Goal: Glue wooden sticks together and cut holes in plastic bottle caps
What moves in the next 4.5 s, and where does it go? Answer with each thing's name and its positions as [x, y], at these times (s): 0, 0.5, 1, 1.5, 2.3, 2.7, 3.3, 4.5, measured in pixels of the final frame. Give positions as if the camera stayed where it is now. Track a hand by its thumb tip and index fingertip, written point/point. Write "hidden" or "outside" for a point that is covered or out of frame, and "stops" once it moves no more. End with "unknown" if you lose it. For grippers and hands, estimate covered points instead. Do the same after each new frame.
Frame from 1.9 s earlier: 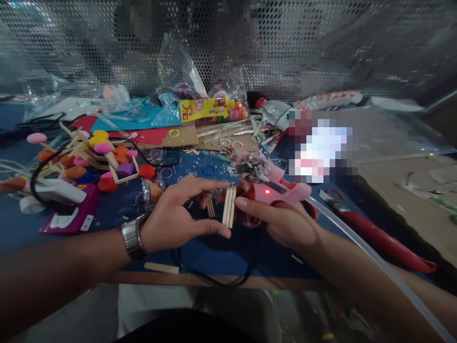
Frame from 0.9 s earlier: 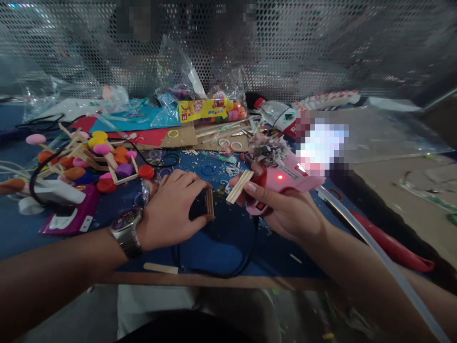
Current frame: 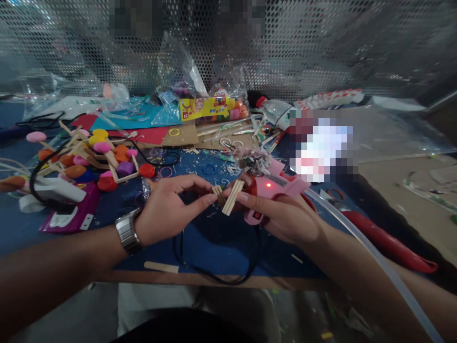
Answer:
pink hot glue gun: [273, 182] [273, 180] [269, 182] [270, 183] [268, 181] [260, 182] [263, 182] [295, 171]
glued wooden stick panel: [233, 197] [235, 195] [232, 200] [232, 201] [236, 198] [219, 198] [214, 196] [214, 196]
glued wooden stick panel: [218, 193] [221, 194] [218, 197] [217, 193] [210, 187] [207, 186] [213, 190] [240, 178]
left hand: [217, 194]/[215, 193] [198, 176]/[205, 178] [221, 208]/[220, 200] [218, 195]/[216, 197] [212, 185]/[210, 192] [210, 183]/[206, 187] [214, 196]/[201, 192] [191, 161]/[188, 162]
right hand: [234, 193]/[225, 190] [236, 190]/[234, 193] [233, 194]/[229, 196] [235, 195]/[228, 194] [232, 191]/[235, 190] [230, 192]/[224, 190] [228, 192]/[228, 189] [248, 175]/[265, 172]

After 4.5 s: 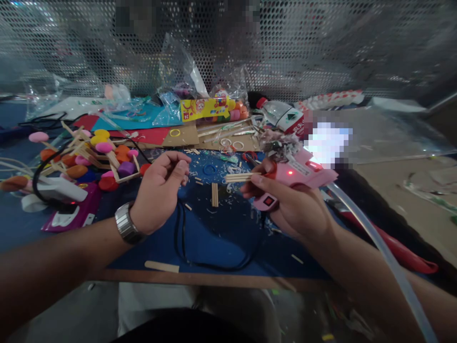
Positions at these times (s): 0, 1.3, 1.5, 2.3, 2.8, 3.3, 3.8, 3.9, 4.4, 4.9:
pink hot glue gun: [294, 171] [280, 179] [279, 179] [295, 172] [277, 181] [266, 186] [284, 188] [280, 189] [277, 193] [277, 196]
glued wooden stick panel: [240, 178] [228, 191] [228, 192] [242, 179] [228, 195] [218, 203] [222, 201] [224, 204] [223, 208] [224, 212]
left hand: [192, 161]/[189, 162] [222, 190]/[212, 197] [223, 191]/[213, 199] [192, 157]/[187, 172] [221, 201]/[232, 186] [228, 211]/[237, 204] [224, 205]/[227, 216] [225, 207]/[230, 217] [227, 212]/[231, 217] [226, 215]/[230, 224]
right hand: [248, 175]/[265, 172] [238, 189]/[251, 186] [238, 190]/[253, 185] [249, 182]/[263, 178] [236, 192]/[245, 190] [227, 201]/[228, 205] [232, 207]/[245, 200] [230, 207]/[242, 203] [227, 208]/[239, 208] [225, 215]/[243, 210]

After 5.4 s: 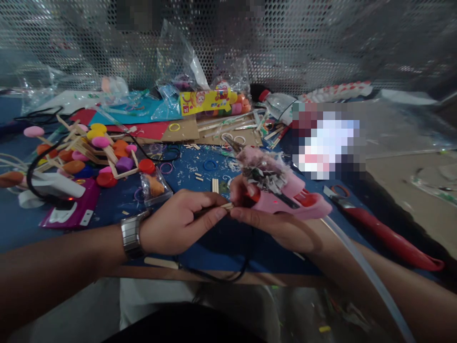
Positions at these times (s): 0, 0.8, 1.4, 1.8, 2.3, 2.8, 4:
pink hot glue gun: [282, 191] [279, 189] [271, 191] [277, 187] [269, 188] [271, 185] [273, 186]
left hand: [226, 211]/[232, 217] [227, 215]/[231, 225] [226, 212]/[230, 221] [225, 209]/[229, 215] [226, 211]/[221, 224] [224, 209]/[222, 219] [224, 205]/[227, 215]
right hand: [227, 210]/[240, 206] [229, 209]/[246, 205] [229, 210]/[240, 213] [232, 201]/[239, 205] [230, 207]/[238, 205] stops

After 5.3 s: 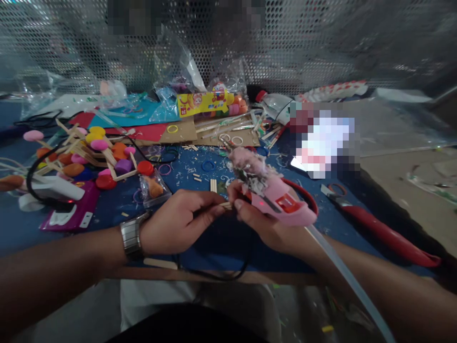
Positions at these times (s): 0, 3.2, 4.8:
pink hot glue gun: [273, 191] hidden [282, 199]
glued wooden stick panel: [223, 206] [213, 204] [216, 205]

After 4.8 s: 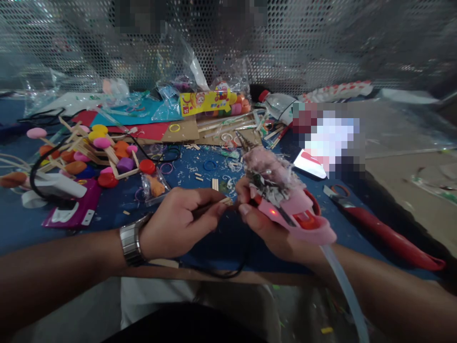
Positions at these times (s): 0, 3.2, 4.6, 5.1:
left hand: [225, 206]/[226, 215] [233, 212]/[236, 221] [232, 213]/[233, 224] [229, 202]/[229, 215]

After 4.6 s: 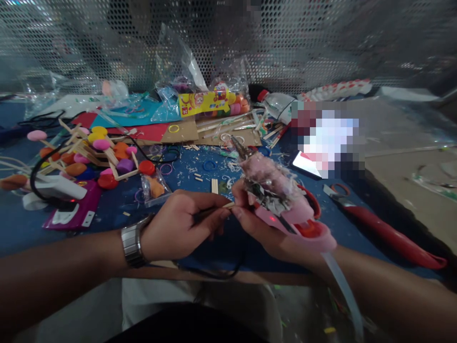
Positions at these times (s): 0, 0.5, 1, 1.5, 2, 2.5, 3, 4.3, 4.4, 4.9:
pink hot glue gun: [286, 203] [277, 202] [282, 200] [287, 198] [291, 201] [284, 205] [277, 183] [268, 188] [268, 188] [273, 181]
glued wooden stick panel: [215, 188] [215, 188] [215, 188] [215, 188] [215, 188] [215, 188] [215, 188] [216, 186] [216, 186] [225, 195]
glued wooden stick panel: [221, 208] [220, 202] [221, 196] [224, 201] [224, 203] [226, 209] [204, 176] [196, 184] [200, 194] [205, 201]
left hand: [231, 213]/[232, 224] [228, 202]/[228, 216] [226, 198]/[229, 205] [230, 204]/[232, 215] [230, 206]/[233, 212] [233, 214]/[241, 214] [213, 176]/[213, 184] [219, 186]/[208, 191] [226, 199]/[213, 204] [225, 204]/[217, 212]

